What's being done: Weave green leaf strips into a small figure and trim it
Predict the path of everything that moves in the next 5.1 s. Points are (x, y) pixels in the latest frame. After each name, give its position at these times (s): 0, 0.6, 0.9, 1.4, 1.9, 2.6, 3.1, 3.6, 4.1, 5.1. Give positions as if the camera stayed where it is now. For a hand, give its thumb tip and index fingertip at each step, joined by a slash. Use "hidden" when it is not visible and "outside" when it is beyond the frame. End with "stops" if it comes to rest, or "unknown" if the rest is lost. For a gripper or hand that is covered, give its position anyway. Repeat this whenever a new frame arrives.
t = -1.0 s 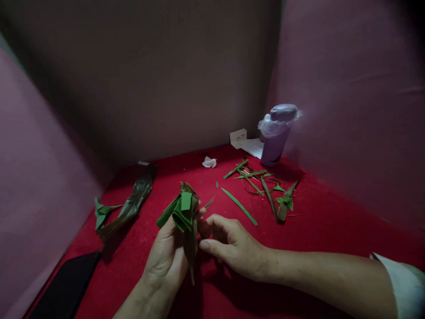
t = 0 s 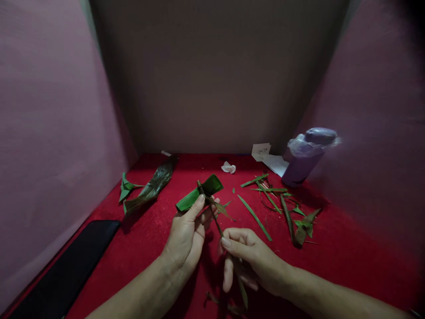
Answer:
woven green leaf figure: (202, 194) (203, 195) (203, 196) (204, 194) (211, 199) (217, 203) (217, 202) (216, 200) (217, 201) (219, 203)
left hand: (205, 199)/(206, 194) (210, 202)/(204, 196) (208, 202)/(204, 196) (206, 200)/(203, 194) (217, 206)/(213, 201) (219, 210)/(218, 203) (221, 210)/(217, 202) (222, 210)/(216, 201) (222, 210)/(217, 201) (225, 211)/(221, 206)
right hand: (221, 237)/(226, 252) (216, 248)/(217, 265) (217, 250)/(218, 268) (219, 242)/(216, 262) (228, 231)/(220, 220) (236, 225)/(228, 227) (234, 231)/(225, 221) (239, 231)/(232, 213) (237, 229)/(229, 215) (233, 223)/(238, 245)

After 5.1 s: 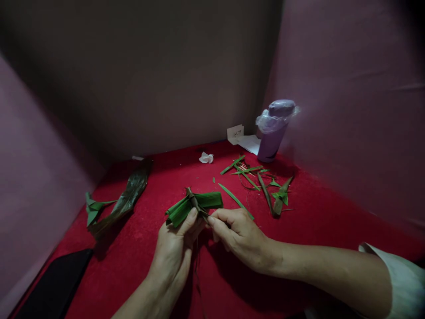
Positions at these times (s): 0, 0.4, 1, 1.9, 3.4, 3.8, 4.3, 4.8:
woven green leaf figure: (193, 202) (192, 203) (192, 198) (179, 195) (215, 215) (211, 209) (201, 201) (192, 196)
folded green and brown leaf piece: (282, 197) (282, 197) (282, 197) (282, 197) (282, 197) (278, 187) (263, 172) (259, 176)
dark rolled leaf strip: (265, 193) (265, 193) (265, 193) (265, 193) (265, 193) (265, 193) (241, 173) (240, 173)
left hand: (200, 209)/(197, 204) (200, 210)/(196, 205) (201, 210)/(199, 202) (183, 203)/(183, 197) (214, 222)/(214, 212) (211, 218)/(212, 210) (205, 211)/(204, 203) (195, 208)/(195, 198)
right hand: (211, 218)/(219, 239) (209, 224)/(216, 240) (213, 220)/(209, 227) (212, 217)/(217, 230) (249, 222)/(245, 225) (271, 195)/(276, 203) (247, 181)/(243, 184) (208, 160)/(204, 171)

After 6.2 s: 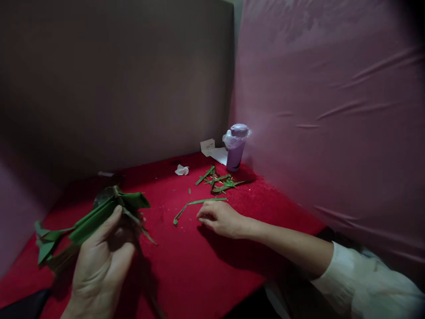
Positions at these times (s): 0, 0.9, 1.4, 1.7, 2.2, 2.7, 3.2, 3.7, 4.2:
woven green leaf figure: (118, 203) (109, 204) (110, 204) (111, 203) (115, 203) (120, 204) (120, 203) (143, 206) (160, 210)
left hand: (124, 211)/(121, 197) (115, 210)/(109, 205) (114, 210)/(110, 203) (115, 210)/(110, 205) (119, 211)/(114, 203) (124, 211)/(118, 201) (123, 212)/(115, 199) (146, 213)/(146, 208) (162, 215)/(162, 211)
right hand: (201, 220)/(198, 223) (170, 238)/(162, 239) (172, 232)/(161, 235) (173, 229)/(162, 230) (173, 221)/(163, 221) (176, 212)/(169, 209) (195, 186)/(195, 186) (186, 202)/(184, 199) (179, 223)/(182, 225)

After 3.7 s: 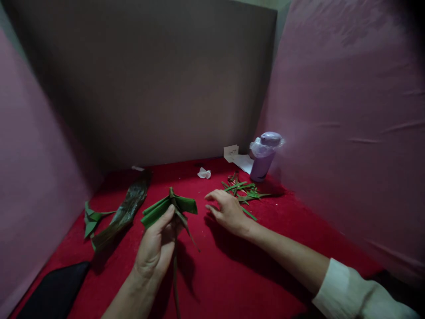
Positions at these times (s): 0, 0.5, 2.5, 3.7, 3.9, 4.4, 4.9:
woven green leaf figure: (172, 202) (186, 209) (200, 215) (198, 214) (201, 214) (209, 211) (208, 216)
left hand: (174, 209)/(175, 205) (189, 214)/(189, 210) (198, 223)/(190, 206) (199, 222)/(200, 210) (203, 221)/(205, 211) (204, 220)/(193, 206) (201, 221)/(197, 214)
right hand: (210, 204)/(207, 201) (202, 225)/(204, 227) (223, 219)/(215, 219) (217, 219)/(216, 219) (216, 217)/(215, 218) (221, 208)/(219, 213) (214, 237)/(213, 222)

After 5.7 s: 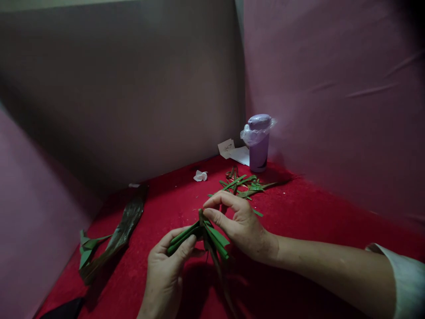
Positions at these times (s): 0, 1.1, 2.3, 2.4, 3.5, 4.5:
woven green leaf figure: (202, 227) (205, 262) (186, 244) stops
left hand: (197, 237)/(194, 229) (203, 248)/(206, 243) (183, 230)/(181, 229) (183, 230)/(180, 228) (175, 239)/(181, 232) (171, 233)/(172, 225)
right hand: (205, 210)/(205, 213) (202, 236)/(204, 243) (195, 307)/(183, 230) (195, 299)/(182, 230) (202, 253)/(187, 237) (202, 253)/(188, 237)

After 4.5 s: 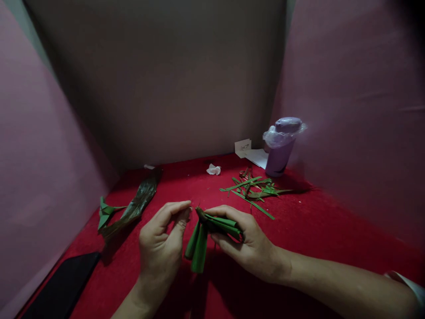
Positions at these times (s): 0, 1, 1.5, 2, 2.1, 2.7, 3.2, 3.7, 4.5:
woven green leaf figure: (203, 224) (204, 219) (208, 208) (204, 207) (204, 207) (203, 210) (206, 209) (204, 218) (207, 219)
left hand: (189, 212)/(190, 205) (184, 204)/(183, 198) (208, 219)/(202, 209) (198, 214)/(196, 210) (197, 213)/(195, 210) (201, 215)/(201, 211) (203, 215)/(201, 210) (209, 217)/(204, 218) (210, 219)/(206, 219)
right hand: (216, 236)/(205, 219) (214, 231)/(207, 211) (216, 220)/(213, 202) (220, 211)/(214, 215) (221, 210)/(215, 215) (219, 214)/(214, 217) (219, 208)/(217, 207) (216, 217)/(209, 220) (215, 213)/(215, 222)

